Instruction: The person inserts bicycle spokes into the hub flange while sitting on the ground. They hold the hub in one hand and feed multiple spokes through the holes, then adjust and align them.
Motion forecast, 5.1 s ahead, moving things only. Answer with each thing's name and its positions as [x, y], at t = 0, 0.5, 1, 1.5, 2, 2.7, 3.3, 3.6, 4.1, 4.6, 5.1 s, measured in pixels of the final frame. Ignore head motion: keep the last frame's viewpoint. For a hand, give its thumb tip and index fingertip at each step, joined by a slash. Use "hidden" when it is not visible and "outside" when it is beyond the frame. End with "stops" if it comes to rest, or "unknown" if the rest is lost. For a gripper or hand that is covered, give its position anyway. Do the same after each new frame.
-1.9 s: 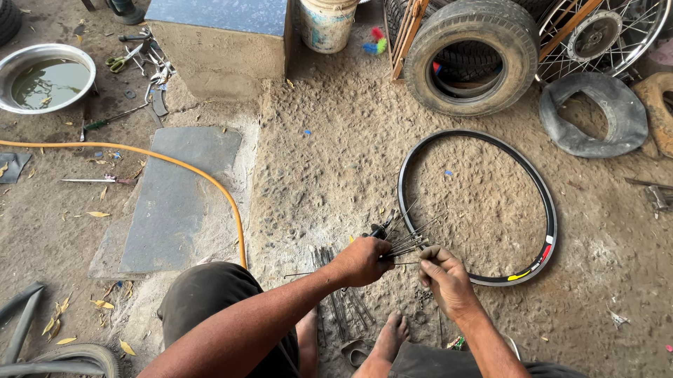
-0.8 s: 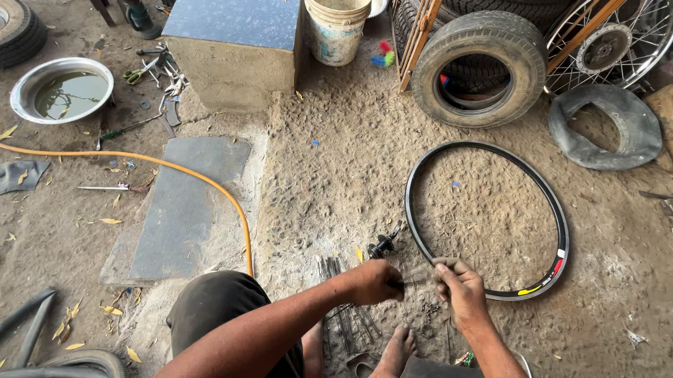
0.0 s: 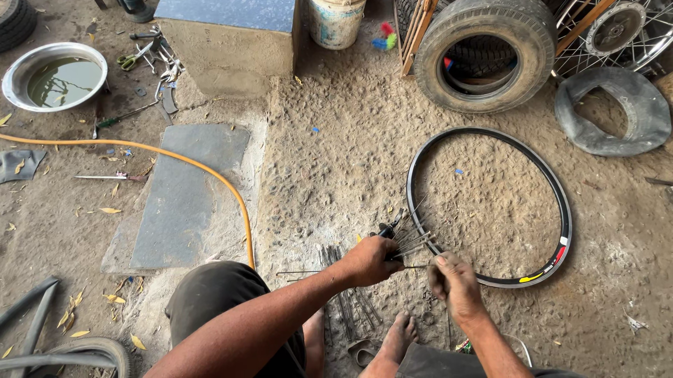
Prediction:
right hand: [440, 262]/[435, 274] [427, 265]/[422, 276] [430, 267]/[429, 271] [429, 269]/[425, 277] [421, 266]/[421, 284] [424, 269]/[422, 279] [420, 269]/[419, 273] [423, 268]/[422, 268] [430, 266]/[429, 268] [441, 257]/[431, 271] [428, 264]/[422, 280]

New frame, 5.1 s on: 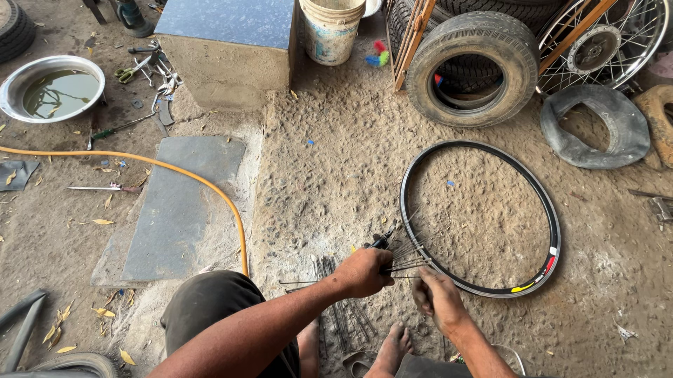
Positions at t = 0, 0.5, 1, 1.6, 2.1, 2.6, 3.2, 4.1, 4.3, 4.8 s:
left hand: [395, 282]/[385, 275] [394, 282]/[384, 275] [392, 280]/[384, 275] [394, 281]/[387, 278] [393, 279]/[388, 274] [394, 281]/[387, 275] [392, 278]/[386, 274] [397, 290]/[392, 291] [394, 292]/[389, 288] [397, 276]/[392, 274]
right hand: [423, 272]/[417, 288] [421, 271]/[423, 287] [422, 269]/[423, 296] [420, 274]/[421, 289] [423, 276]/[421, 286] [421, 270]/[422, 289] [421, 274]/[418, 276] [428, 273]/[426, 272] [422, 275]/[422, 275] [431, 267]/[429, 290]

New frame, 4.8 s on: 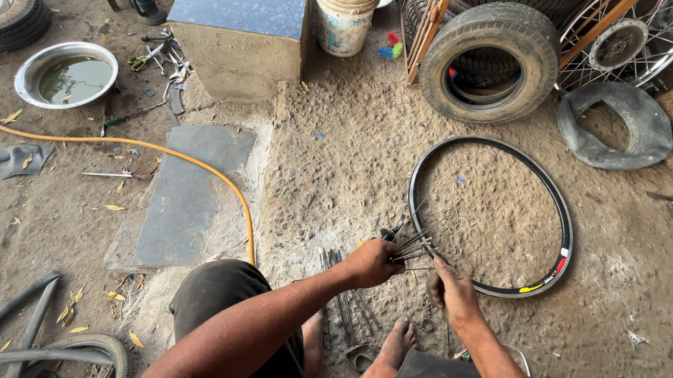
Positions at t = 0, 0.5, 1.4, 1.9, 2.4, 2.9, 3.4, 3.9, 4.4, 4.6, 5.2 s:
bundle of thin metal spokes: [393, 258] [397, 261] [395, 261] [394, 261] [394, 261] [393, 263] [391, 263] [394, 274] [392, 258] stops
left hand: [403, 270]/[398, 268] [405, 273]/[399, 271] [406, 273]/[400, 271] [401, 272]/[398, 269] [403, 273]/[397, 272] [400, 276]/[395, 272] [398, 274]/[395, 272] [398, 286]/[397, 284] [402, 271]/[402, 271] stops
right hand: [438, 262]/[434, 286] [433, 265]/[431, 280] [432, 268]/[433, 282] [431, 264]/[430, 288] [434, 270]/[432, 283] [427, 268]/[431, 287] [430, 273]/[426, 272] [435, 270]/[432, 268] [437, 270]/[435, 276] [435, 265]/[440, 288] [431, 269]/[431, 283]

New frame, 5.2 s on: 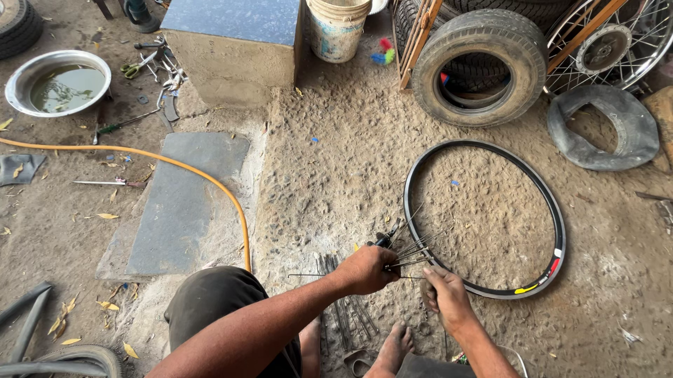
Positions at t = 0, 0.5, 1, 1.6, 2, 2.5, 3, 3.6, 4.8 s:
bundle of thin metal spokes: [390, 265] [389, 264] [393, 279] [393, 264] [394, 261] [394, 262] [393, 258] [392, 258] [390, 266]
left hand: [398, 276]/[395, 275] [396, 274]/[390, 274] [398, 292]/[397, 292] [403, 278]/[401, 275] [401, 274]/[398, 273] [399, 273]/[395, 272] [401, 270]/[397, 268] [399, 270]/[395, 270] [386, 277]/[395, 282]
right hand: [428, 271]/[428, 285] [428, 270]/[423, 279] [427, 273]/[426, 275] [432, 268]/[436, 289] [431, 266]/[434, 285] [429, 263]/[433, 281] [435, 265]/[435, 274] [434, 262]/[434, 285] [484, 253]/[475, 262]

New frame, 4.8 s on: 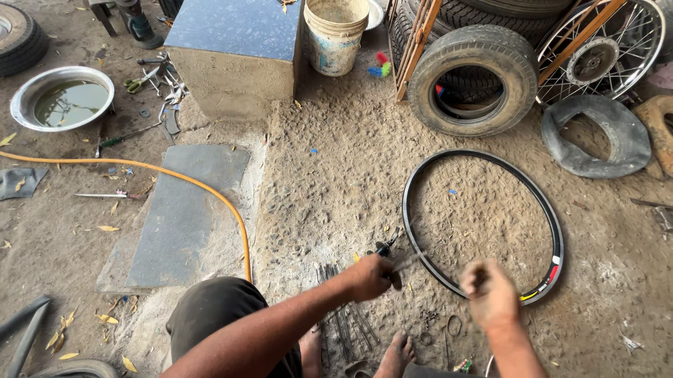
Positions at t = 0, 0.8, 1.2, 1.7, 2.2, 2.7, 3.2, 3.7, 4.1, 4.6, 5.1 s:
left hand: [386, 285]/[395, 289] [398, 298]/[396, 303] [400, 291]/[395, 294] [393, 281]/[388, 280] [393, 283]/[389, 280] [391, 286]/[387, 281] [391, 282]/[387, 279] [391, 286]/[388, 281] [393, 286]/[388, 281] [393, 283]/[388, 280] [395, 296]/[394, 294]
right hand: [482, 259]/[473, 268] [421, 277]/[416, 276] [418, 273]/[416, 279] [423, 270]/[417, 291] [418, 273]/[420, 289] [416, 274]/[419, 292] [417, 274]/[418, 296] [417, 280]/[413, 285] [421, 279]/[420, 292] [422, 277]/[418, 286] [417, 279]/[413, 287]

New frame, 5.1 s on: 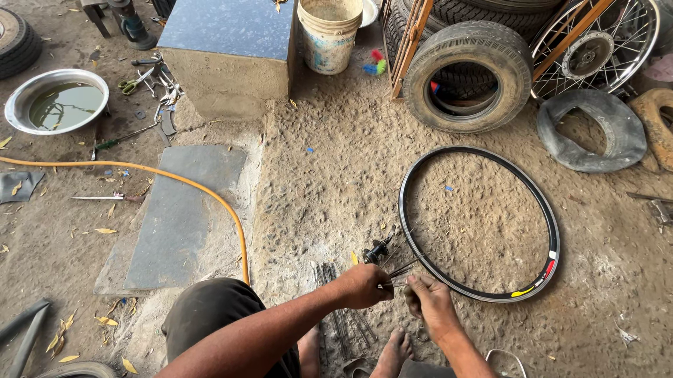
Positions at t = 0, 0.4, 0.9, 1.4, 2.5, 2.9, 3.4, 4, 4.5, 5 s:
bundle of thin metal spokes: [383, 281] [385, 275] [388, 271] [388, 269] [388, 267] [387, 270] [388, 269] [378, 278] [380, 276] [388, 271]
left hand: [391, 296]/[390, 295] [394, 286]/[391, 285] [395, 282]/[395, 282] [395, 280]/[391, 283] [392, 278]/[392, 280] [392, 281]/[390, 283] [393, 280]/[391, 282] [382, 285]/[375, 292] [386, 288]/[376, 294] [394, 282]/[391, 285]
right hand: [414, 279]/[410, 287] [417, 278]/[418, 296] [418, 275]/[420, 293] [419, 273]/[420, 289] [421, 276]/[418, 287] [419, 274]/[423, 296] [420, 277]/[418, 295] [415, 279]/[407, 287] [408, 278]/[406, 286] [422, 272]/[420, 288]

